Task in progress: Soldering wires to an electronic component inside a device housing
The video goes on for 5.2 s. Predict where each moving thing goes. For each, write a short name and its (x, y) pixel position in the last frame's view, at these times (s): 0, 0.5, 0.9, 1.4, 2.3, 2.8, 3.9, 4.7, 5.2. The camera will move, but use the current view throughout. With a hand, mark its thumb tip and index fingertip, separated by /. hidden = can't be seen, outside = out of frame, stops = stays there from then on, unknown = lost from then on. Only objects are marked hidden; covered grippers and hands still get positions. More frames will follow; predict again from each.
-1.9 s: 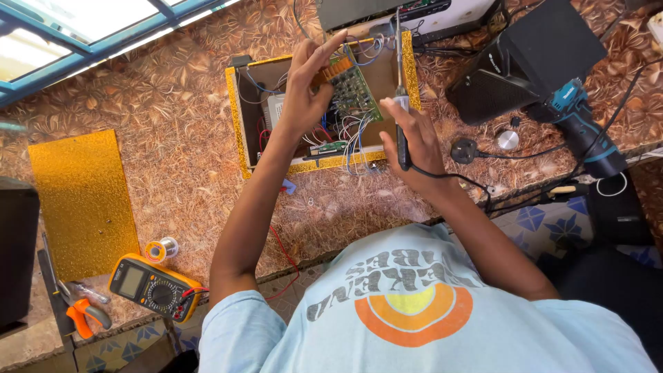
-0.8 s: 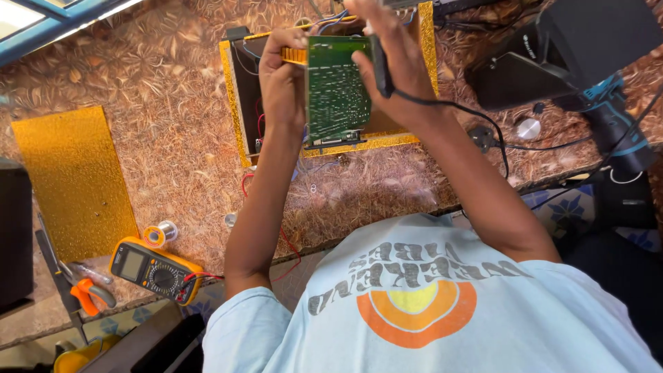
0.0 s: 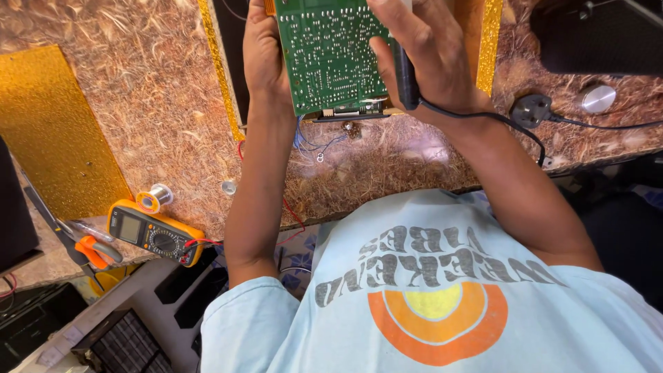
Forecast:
soldering iron: (403, 41) (406, 52) (421, 55) (439, 48) (447, 77) (451, 81) (458, 83) (458, 79) (457, 76)
green circuit board: (334, 50) (337, 54) (376, 39) (384, 39) (395, 61) (400, 62) (401, 66) (401, 61) (399, 59)
potentiometer with blue and white wires: (351, 130) (351, 130) (351, 130) (351, 130) (351, 130) (367, 144) (358, 213) stops
left hand: (293, 23)/outside (298, 34)/(275, 6) outside/(305, 13) (331, 10)/(331, 9) (349, 149)/(356, 138) (375, 140)/(367, 132) (357, 142)/(345, 139) (343, 151)/(359, 143) (332, 151)/(356, 136)
right hand: (371, 37)/(380, 3) (369, 38)/(384, 4) (390, 60)/(398, 8) (411, 69)/(415, 53) (427, 66)/(428, 53) (431, 66)/(440, 46) (438, 71)/(442, 51) (438, 66)/(445, 48) (438, 65)/(446, 46)

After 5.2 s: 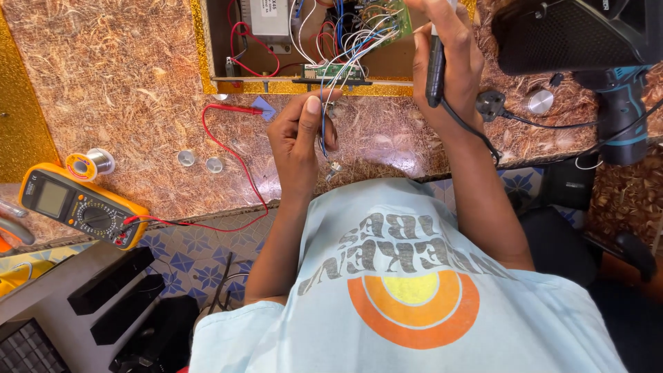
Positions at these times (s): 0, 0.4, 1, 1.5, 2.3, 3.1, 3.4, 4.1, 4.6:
soldering iron: (437, 41) (436, 43) (436, 43) (442, 39) (431, 36) (450, 18) (447, 22) (450, 22) (445, 26)
green circuit board: (386, 19) (387, 20) (386, 20) (373, 24) (345, 30) (328, 24) (320, 24) (306, 25) (308, 26)
potentiometer with blue and white wires: (334, 168) (332, 170) (330, 170) (311, 159) (287, 148) (295, 134) (296, 132) stops
left hand: (314, 102)/(338, 94) (317, 103)/(337, 97) (318, 103)/(336, 98) (295, 97)/(309, 98) (261, 94)/(273, 102) (265, 90)/(279, 93) (264, 89)/(279, 94) (263, 90)/(280, 107) (266, 89)/(283, 106)
right hand: (419, 34)/(433, 3) (417, 34)/(431, 4) (416, 35)/(429, 4) (420, 39)/(424, 18) (414, 55)/(417, 31) (423, 51)/(446, 17) (426, 54)/(446, 26) (442, 59)/(451, 26) (428, 54)/(449, 26)

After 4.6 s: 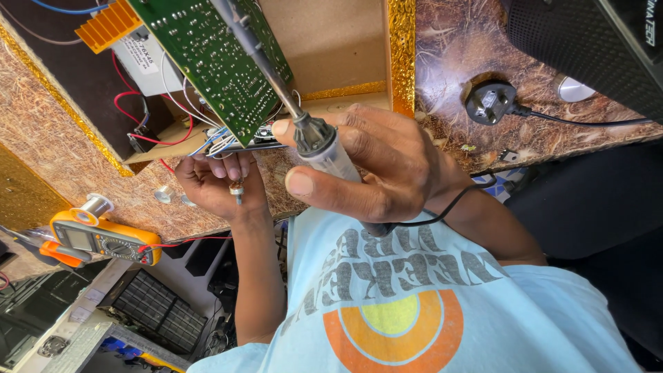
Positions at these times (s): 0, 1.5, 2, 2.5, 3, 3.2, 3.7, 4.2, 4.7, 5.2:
soldering iron: (320, 147) (398, 120) (390, 119) (386, 117) (364, 122) (363, 127) (363, 128) (359, 130) (346, 148) (320, 177)
green circuit board: (218, 56) (222, 70) (225, 71) (224, 71) (228, 72) (229, 72) (229, 72) (229, 72) (249, 75) (289, 84)
potentiometer with blue and white wires: (236, 190) (250, 198) (251, 198) (250, 198) (248, 202) (249, 204) (249, 201) (249, 201) (242, 220) hidden
left hand: (189, 156)/(211, 173) (173, 147)/(207, 135) (177, 147)/(202, 135) (173, 147)/(200, 134) (175, 152)/(197, 133) (176, 155)/(199, 134) (176, 155)/(198, 135) (177, 154)/(198, 135) (200, 174)/(212, 142) (247, 206)/(244, 160)
right hand: (311, 178)/(304, 179) (369, 144)/(327, 109) (358, 147)/(356, 148) (356, 147)/(351, 146) (343, 150)/(329, 150) (341, 156)/(330, 155) (345, 154)/(329, 153) (342, 157)/(328, 158) (327, 168)/(314, 174) (317, 183)/(290, 206)

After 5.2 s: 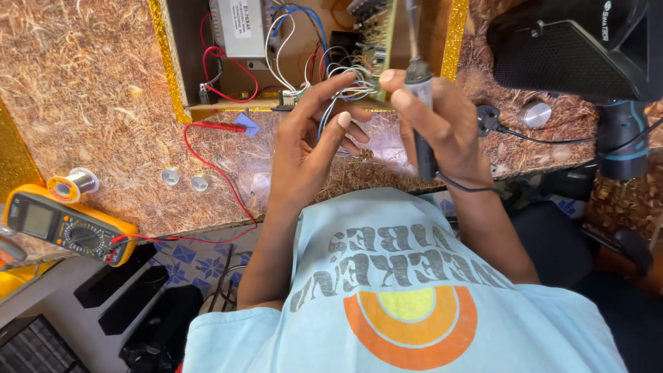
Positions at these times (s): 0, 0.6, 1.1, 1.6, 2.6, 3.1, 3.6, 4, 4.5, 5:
soldering iron: (418, 88) (457, 112) (459, 110) (455, 112) (428, 169) (458, 160) (458, 182) (468, 224) (452, 205) (450, 196)
green circuit board: (379, 44) (403, 59) stops
potentiometer with blue and white wires: hidden hidden hidden (298, 164) (341, 197) (349, 220) (351, 249) (359, 228) (367, 226) (368, 223)
left hand: (347, 114)/(351, 79) (347, 162)/(357, 159) (340, 168)/(346, 156) (297, 158)/(317, 138) (298, 176)/(285, 144) (341, 217)/(364, 203) (342, 251)/(356, 235) (354, 231)/(356, 216) (360, 228)/(364, 216) (359, 226)/(364, 216)
right hand: (399, 109)/(399, 101) (426, 119)/(438, 116) (426, 120)/(439, 117) (419, 126)/(435, 117) (392, 181)/(411, 185) (407, 172)/(452, 168) (406, 191)/(449, 187) (419, 244)/(429, 235) (376, 226)/(406, 219) (376, 220)/(407, 212)

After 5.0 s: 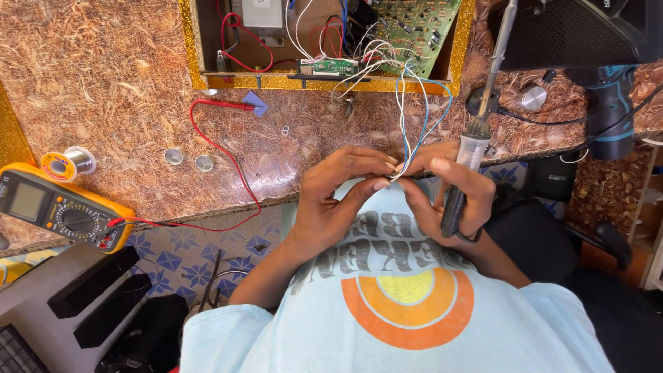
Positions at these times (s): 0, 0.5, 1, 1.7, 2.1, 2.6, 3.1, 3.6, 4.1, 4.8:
soldering iron: (473, 147) (468, 144) (475, 137) (474, 151) (474, 154) (487, 148) (497, 149) (497, 150) (497, 160) (543, 120)
potentiometer with blue and white wires: (393, 178) (395, 182) (395, 180) (398, 178) (399, 180) (399, 177) (405, 184) (406, 189) (405, 186) (372, 198)
left hand: (386, 179)/(390, 169) (389, 182)/(396, 171) (391, 182)/(395, 170) (395, 178)/(399, 166) (397, 181)/(402, 170) (390, 171)/(396, 161) (402, 189)/(402, 171) (402, 191)/(400, 175) (400, 187)/(399, 172) (370, 201)/(372, 188)
right hand: (398, 180)/(433, 163) (392, 178)/(427, 160) (404, 179)/(439, 161) (408, 175)/(432, 165) (407, 178)/(428, 166) (400, 190)/(445, 168) (407, 193)/(451, 178) (411, 195)/(458, 185) (414, 195)/(458, 192) (446, 131)/(480, 119)

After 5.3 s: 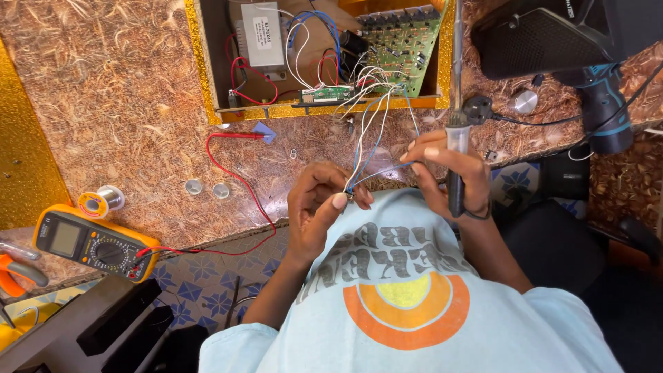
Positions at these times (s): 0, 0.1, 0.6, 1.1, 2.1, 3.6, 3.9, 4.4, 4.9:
soldering iron: (457, 136) (456, 145) (465, 140) (442, 168) (510, 188) (528, 219) (515, 217) (500, 206) (494, 204)
potentiometer with blue and white wires: (349, 194) (354, 197) (395, 223) (393, 209) (402, 223) (447, 240) (438, 236) (425, 222) (423, 211)
potentiometer with white wires: (350, 121) (350, 121) (350, 121) (350, 121) (350, 121) (387, 205) (393, 217) (373, 219) (369, 214)
left hand: (342, 199)/(349, 189) (350, 200)/(356, 186) (395, 231)/(398, 218) (394, 202)/(401, 195) (394, 221)/(396, 201) (382, 193)/(380, 198) (390, 202)/(387, 209) (415, 220)/(415, 211) (416, 211)/(413, 204)
right hand: (410, 163)/(421, 151) (409, 173)/(419, 162) (417, 178)/(428, 156) (407, 197)/(414, 187) (424, 226)/(476, 203) (444, 250)/(500, 241) (440, 248)/(487, 237) (429, 236)/(469, 229) (420, 219)/(454, 215)

